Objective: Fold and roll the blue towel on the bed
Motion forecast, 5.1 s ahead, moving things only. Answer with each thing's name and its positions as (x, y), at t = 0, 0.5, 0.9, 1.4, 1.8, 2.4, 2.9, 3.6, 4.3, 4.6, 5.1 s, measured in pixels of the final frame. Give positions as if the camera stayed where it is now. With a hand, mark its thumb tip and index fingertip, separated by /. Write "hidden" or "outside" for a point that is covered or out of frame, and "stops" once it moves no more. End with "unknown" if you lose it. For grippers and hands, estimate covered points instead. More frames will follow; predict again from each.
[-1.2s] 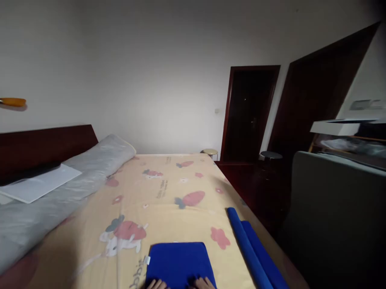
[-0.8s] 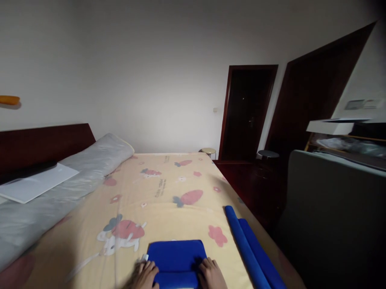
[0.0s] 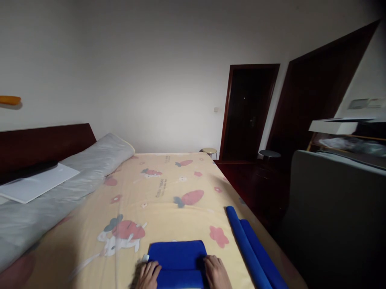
blue towel with white tag: (178, 264) (177, 264) (177, 268) (176, 267) (177, 266) (177, 265) (174, 271) (176, 271) (175, 262) stops
right hand: (205, 269)/(200, 263) (203, 288)/(194, 268) (206, 284)/(200, 267) (190, 283)/(190, 263) (176, 278)/(176, 262) (201, 284)/(195, 266) (191, 281)/(188, 265) (205, 286)/(197, 261) (182, 276)/(177, 249) stops

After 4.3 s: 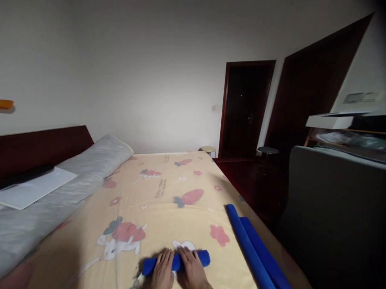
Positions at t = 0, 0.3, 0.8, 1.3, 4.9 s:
blue towel with white tag: (176, 262) (176, 261) (176, 263) (178, 260) (250, 236)
left hand: (170, 273)/(173, 252) (168, 275)/(174, 250) (166, 278)/(173, 251) (162, 274)/(168, 249) outside/(187, 277)
right hand: (183, 276)/(178, 249) (183, 277)/(176, 249) (184, 276)/(176, 249) (190, 271)/(189, 247) (275, 273)/(271, 257)

